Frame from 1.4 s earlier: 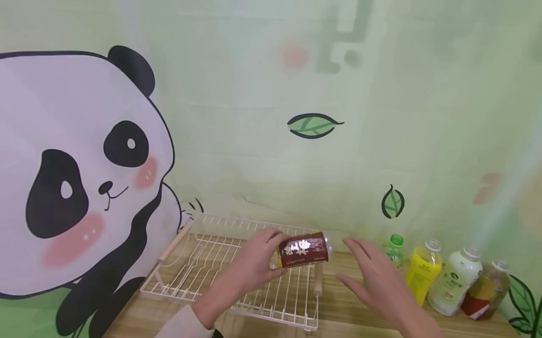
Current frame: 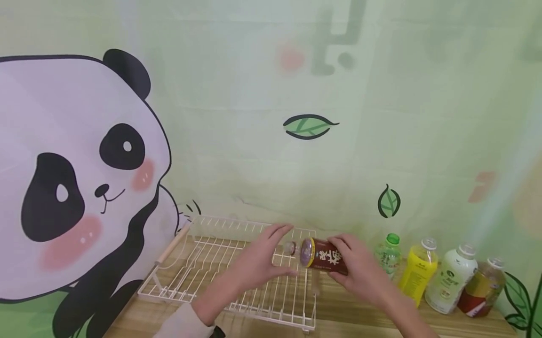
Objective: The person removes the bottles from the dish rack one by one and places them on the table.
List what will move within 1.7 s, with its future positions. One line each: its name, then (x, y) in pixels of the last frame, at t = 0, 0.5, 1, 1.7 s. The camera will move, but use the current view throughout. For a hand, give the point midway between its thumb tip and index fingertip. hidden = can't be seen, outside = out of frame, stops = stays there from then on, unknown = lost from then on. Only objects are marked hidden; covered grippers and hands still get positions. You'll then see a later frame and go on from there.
bottle with dark red label: (321, 254) (344, 258) (342, 272) hidden
left hand: (290, 243) (268, 262) (261, 302) unknown
right hand: (320, 249) (336, 254) (334, 264) unknown

